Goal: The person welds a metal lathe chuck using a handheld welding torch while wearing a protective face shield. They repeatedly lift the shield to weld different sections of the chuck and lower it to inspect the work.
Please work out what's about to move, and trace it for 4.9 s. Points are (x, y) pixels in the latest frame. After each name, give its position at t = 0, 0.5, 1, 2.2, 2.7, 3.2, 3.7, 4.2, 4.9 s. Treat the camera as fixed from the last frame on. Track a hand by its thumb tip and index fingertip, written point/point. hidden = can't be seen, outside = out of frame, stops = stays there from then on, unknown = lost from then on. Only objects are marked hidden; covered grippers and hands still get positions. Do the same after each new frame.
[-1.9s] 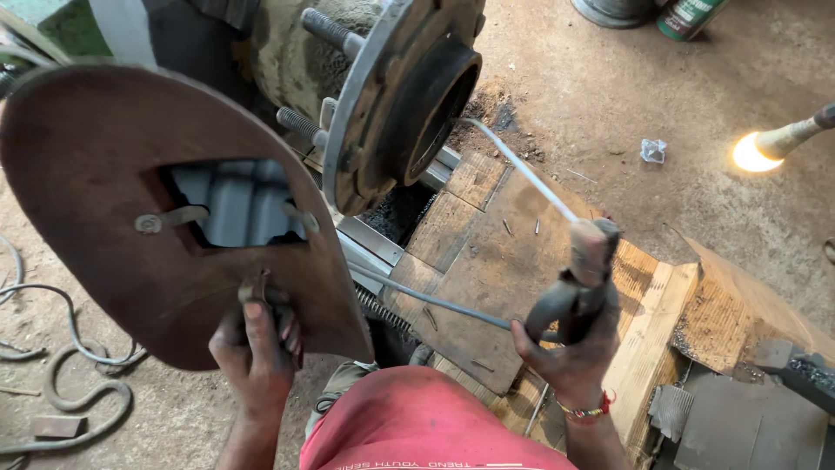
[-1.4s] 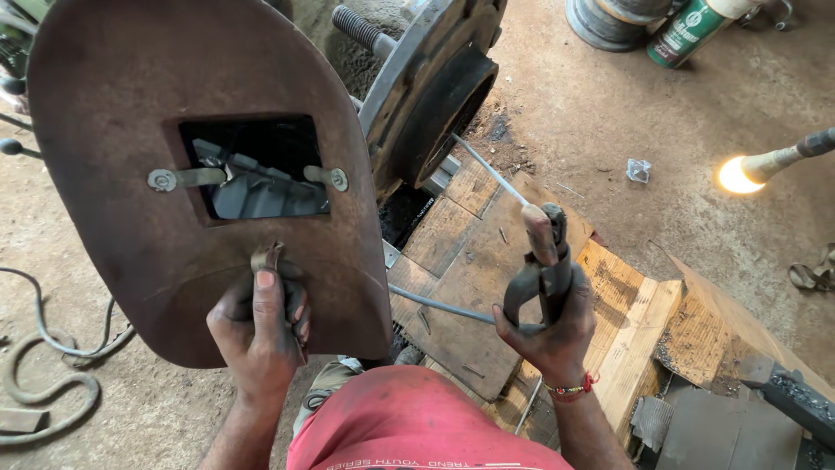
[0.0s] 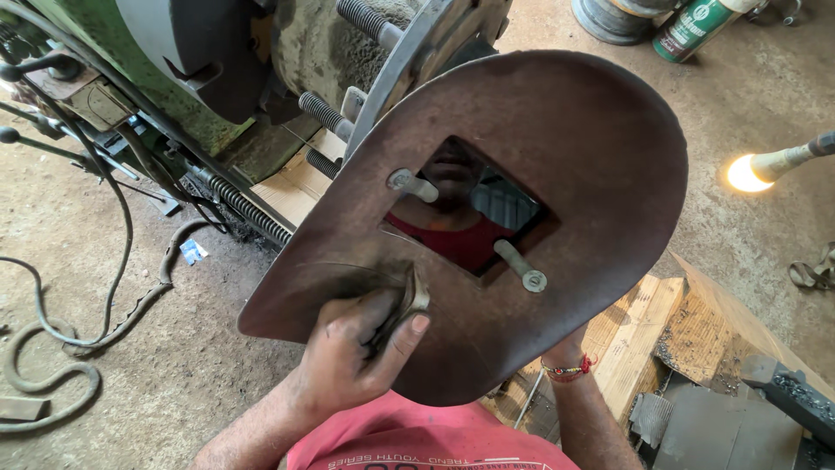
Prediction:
brown handheld welding shield: (476, 228) (467, 221) (256, 161) (464, 221) (359, 187) (248, 176) (229, 170) (369, 184) (457, 218)
welding electrode holder with rod: (545, 250) (546, 250) (547, 250) hidden (546, 254) (590, 273) (553, 250) (556, 249) hidden
left hand: (419, 321)/(420, 302) (416, 317)/(409, 313) (294, 266)/(319, 269) (410, 315)/(401, 316) (351, 281)/(352, 305) (285, 266)/(307, 274) (267, 261)/(294, 266) (357, 282)/(348, 304) (404, 314)/(400, 310)
right hand: (585, 288)/(554, 265) (538, 295)/(554, 272) (499, 294)/(567, 253) (582, 290)/(562, 263) (508, 283)/(569, 253) (520, 314)/(600, 275) (502, 295)/(565, 253) (501, 295)/(568, 253) (568, 293)/(570, 264)

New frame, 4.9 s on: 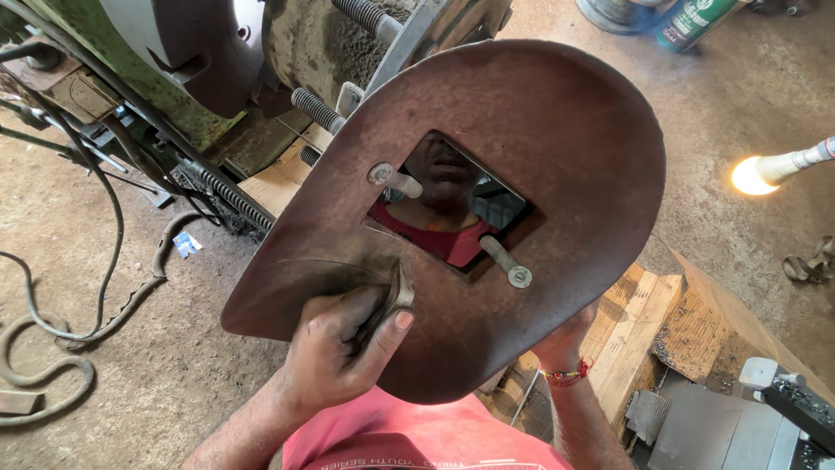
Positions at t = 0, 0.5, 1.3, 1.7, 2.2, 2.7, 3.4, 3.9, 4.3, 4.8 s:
brown handheld welding shield: (457, 219) (456, 218) (450, 218) (449, 217) (450, 219) (448, 218) (451, 225) (447, 225) (459, 242) (456, 238)
left hand: (402, 319)/(398, 313) (400, 319)/(395, 313) (398, 316)/(392, 314) (399, 316)/(391, 314) (399, 315)/(390, 315) (397, 314)/(393, 307) (398, 320)/(392, 312) (396, 320)/(392, 308) (400, 331)/(385, 326) (399, 329)/(381, 329)
right hand: (568, 293)/(570, 263) (508, 306)/(545, 275) (508, 295)/(540, 272) (505, 297)/(544, 267) (506, 298)/(554, 265) (501, 301)/(533, 275) (506, 299)/(535, 277) (512, 296)/(536, 275) stops

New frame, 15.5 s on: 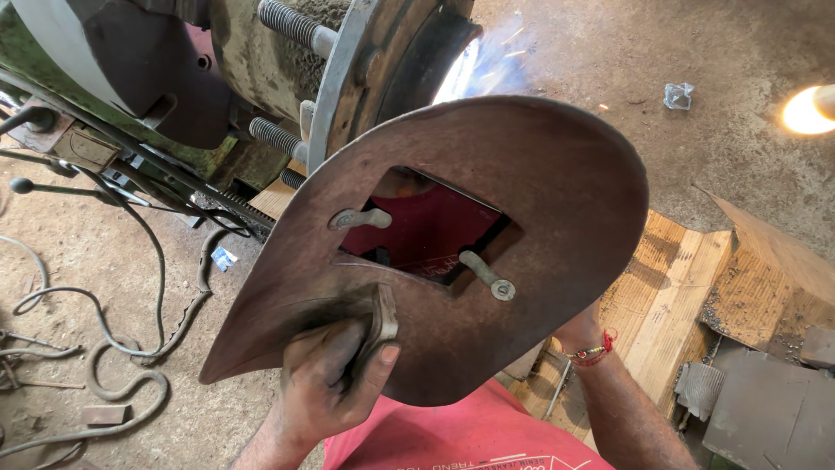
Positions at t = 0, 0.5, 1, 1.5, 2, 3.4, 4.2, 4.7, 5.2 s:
left hand: (390, 347)/(380, 340) (392, 346)/(380, 340) (391, 345)/(377, 344) (390, 346)/(377, 345) (388, 348)/(373, 347) (386, 346)/(373, 342) (385, 345)/(366, 349) stops

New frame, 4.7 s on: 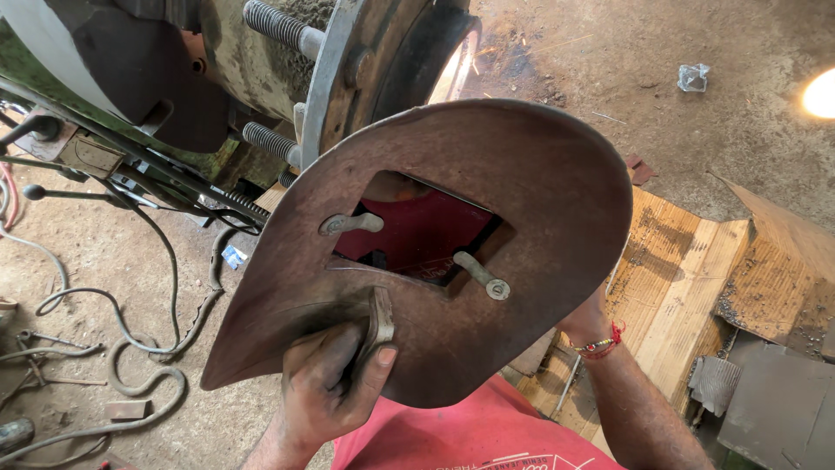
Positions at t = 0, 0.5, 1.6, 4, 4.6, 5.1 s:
brown handheld welding shield: (427, 252) (430, 254) (504, 257) (503, 268) stops
welding electrode holder with rod: hidden hidden (669, 333) (586, 201) stops
dark metal lathe chuck: (136, 78) (136, 78) (136, 78) hidden outside (117, 7)
metal wheel hub with studs: (330, 74) (330, 74) (330, 74) hidden (310, 97) (320, 98)
left hand: (388, 347)/(368, 356) (391, 348)/(370, 358) (506, 269)/(487, 275) unknown
right hand: (524, 281)/(535, 256) (522, 283)/(536, 252) (679, 338)/(659, 325) (595, 195)/(602, 196) (599, 205)/(611, 201) (601, 208)/(617, 205)

